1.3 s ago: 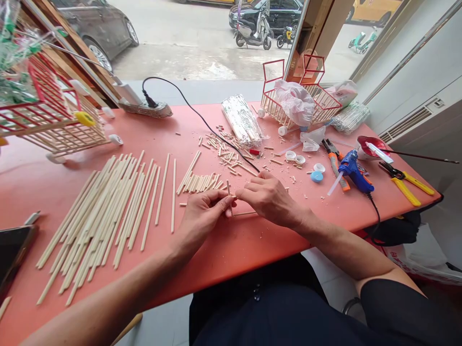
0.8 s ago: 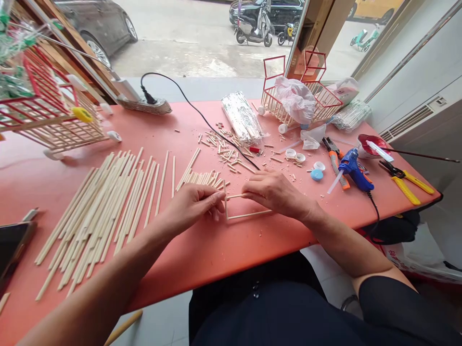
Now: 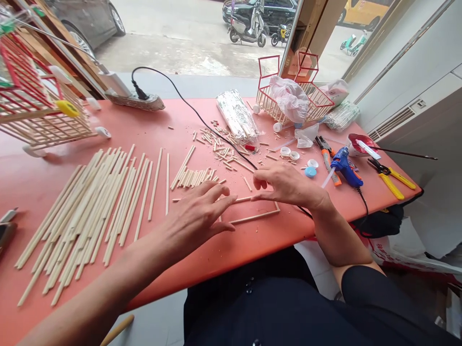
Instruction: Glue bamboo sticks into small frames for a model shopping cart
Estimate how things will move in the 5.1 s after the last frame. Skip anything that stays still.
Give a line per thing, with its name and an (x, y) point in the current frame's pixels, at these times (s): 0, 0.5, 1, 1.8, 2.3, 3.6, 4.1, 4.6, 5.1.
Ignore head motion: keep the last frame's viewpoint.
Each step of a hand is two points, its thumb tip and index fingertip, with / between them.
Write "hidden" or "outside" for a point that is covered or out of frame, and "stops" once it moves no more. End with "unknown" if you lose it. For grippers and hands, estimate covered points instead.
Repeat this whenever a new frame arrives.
left hand: (232, 221)/(238, 199) (227, 222)/(227, 214) (221, 199)/(226, 189) (213, 179)/(211, 191) (222, 186)/(220, 194) (225, 194)/(228, 200) (226, 197)/(226, 205) (223, 195)/(224, 203) (219, 185)/(215, 196)
right hand: (251, 198)/(260, 190) (251, 217)/(259, 207) (258, 169)/(261, 173) (249, 179)/(253, 181) (245, 203)/(249, 208) (237, 203)/(248, 205) (239, 203)/(244, 209) (248, 179)/(250, 179) (255, 189)/(258, 192)

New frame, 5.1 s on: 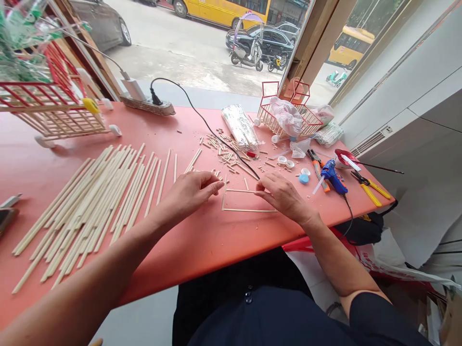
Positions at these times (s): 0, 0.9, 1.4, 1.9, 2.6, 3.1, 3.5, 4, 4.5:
rectangular bamboo stick frame: (249, 201) (190, 137) (173, 143) (176, 146) stops
long bamboo stick: (164, 177) (164, 177) (164, 177) (164, 177) (193, 163) (222, 150) (224, 189) (232, 189) (212, 188)
long bamboo stick: (175, 174) (175, 174) (175, 174) (175, 174) (203, 160) (220, 151) (226, 191) (238, 190) (237, 191)
left hand: (225, 184)/(219, 195) (177, 146)/(172, 146) (158, 145)/(159, 148) (145, 145)/(135, 131) (195, 162)/(196, 159) (221, 147)/(218, 146) (225, 167)/(218, 169) (237, 174)/(231, 181) (228, 167)/(223, 172)
right hand: (255, 191)/(258, 193) (265, 158)/(261, 159) (257, 171)/(254, 171) (257, 173)/(255, 175) (253, 176)/(252, 180) (253, 173)/(250, 177) (249, 178)/(245, 180) (229, 185)/(233, 191) (234, 194)/(247, 196)

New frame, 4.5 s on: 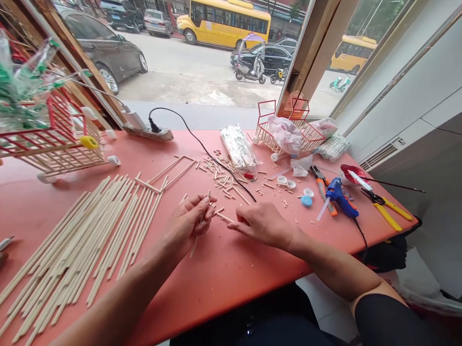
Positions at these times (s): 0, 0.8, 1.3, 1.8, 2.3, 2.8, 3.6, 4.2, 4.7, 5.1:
blue hot glue gun: (338, 195) (339, 194) (322, 182) (294, 161) (268, 172) (264, 180) (263, 181) (264, 180) (259, 183) (258, 184)
long bamboo stick: (200, 225) (210, 237) (200, 237) (198, 226) (196, 217) (195, 209) hidden hidden hidden hidden
long bamboo stick: (231, 221) (240, 231) stops
left hand: (219, 198)/(216, 201) (228, 212)/(226, 211) (226, 204)/(225, 207) (215, 204)/(214, 212) (211, 204)/(211, 210) (216, 205)/(214, 209) unknown
right hand: (230, 223)/(244, 224) (338, 203)/(345, 196) unknown

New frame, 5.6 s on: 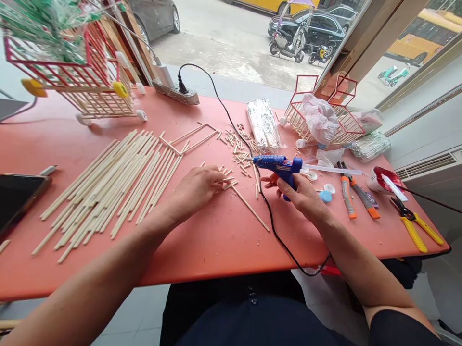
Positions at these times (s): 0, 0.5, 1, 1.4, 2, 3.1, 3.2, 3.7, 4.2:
long bamboo stick: hidden hidden hidden hidden (213, 188) (213, 179) stops
left hand: (226, 184)/(231, 188) (227, 182)/(231, 186) (227, 185)/(230, 188) (225, 183)/(224, 189) (238, 181)/(234, 183) (239, 175)/(232, 177) stops
right hand: (274, 177)/(269, 180) (275, 177)/(270, 181) (276, 177)/(270, 181) (277, 177)/(271, 179) (281, 177)/(273, 180) (285, 184)/(282, 198) (284, 185)/(282, 197) (284, 185)/(285, 198) (284, 184)/(287, 198)

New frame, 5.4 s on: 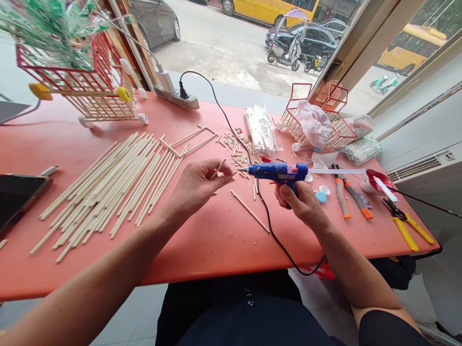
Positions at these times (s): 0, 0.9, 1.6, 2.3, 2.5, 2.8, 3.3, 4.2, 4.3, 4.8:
blue hot glue gun: (281, 173) (279, 173) (279, 174) (282, 178) (292, 163) (330, 162) (374, 198) (360, 203) stops
long bamboo stick: (212, 179) (213, 179) (213, 179) (210, 185) (207, 182) (208, 180) (208, 185) (219, 192) (219, 193) (224, 190)
short bamboo stick: (234, 173) (233, 174) (233, 172) (233, 173) (230, 167) (230, 167) (230, 173) (238, 177) (240, 176) (254, 168)
left hand: (236, 177)/(230, 179) (236, 179)/(230, 180) (236, 176)/(230, 179) (238, 176)/(231, 179) (236, 172)/(227, 176) (235, 171)/(226, 171) (238, 177)/(228, 173) (245, 182)/(236, 180) (245, 182)/(239, 181) (240, 173)/(245, 169)
right hand: (279, 185)/(282, 199) (279, 185)/(282, 197) (278, 185)/(282, 198) (278, 190)/(277, 199) (287, 177)/(287, 164) (321, 175)/(329, 162) (365, 208)/(373, 195) (271, 188)/(266, 184) (243, 186)/(240, 179) (253, 173)/(258, 173)

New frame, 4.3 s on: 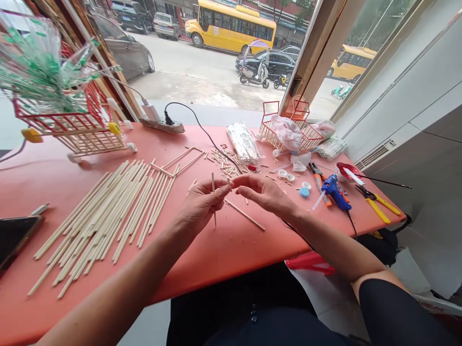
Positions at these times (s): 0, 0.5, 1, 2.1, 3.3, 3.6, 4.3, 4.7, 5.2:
long bamboo stick: (214, 200) (218, 197) (224, 204) (227, 204) (228, 205) stops
short bamboo stick: (230, 183) (241, 175) (241, 178) (237, 182) stops
left hand: (236, 186)/(230, 187) (230, 180)/(234, 177) (239, 188)/(235, 187) (241, 190)/(238, 190) (242, 191)/(237, 191) stops
right hand: (234, 190)/(231, 186) (241, 178)/(246, 179) (245, 178)/(247, 183) (242, 180)/(244, 187) stops

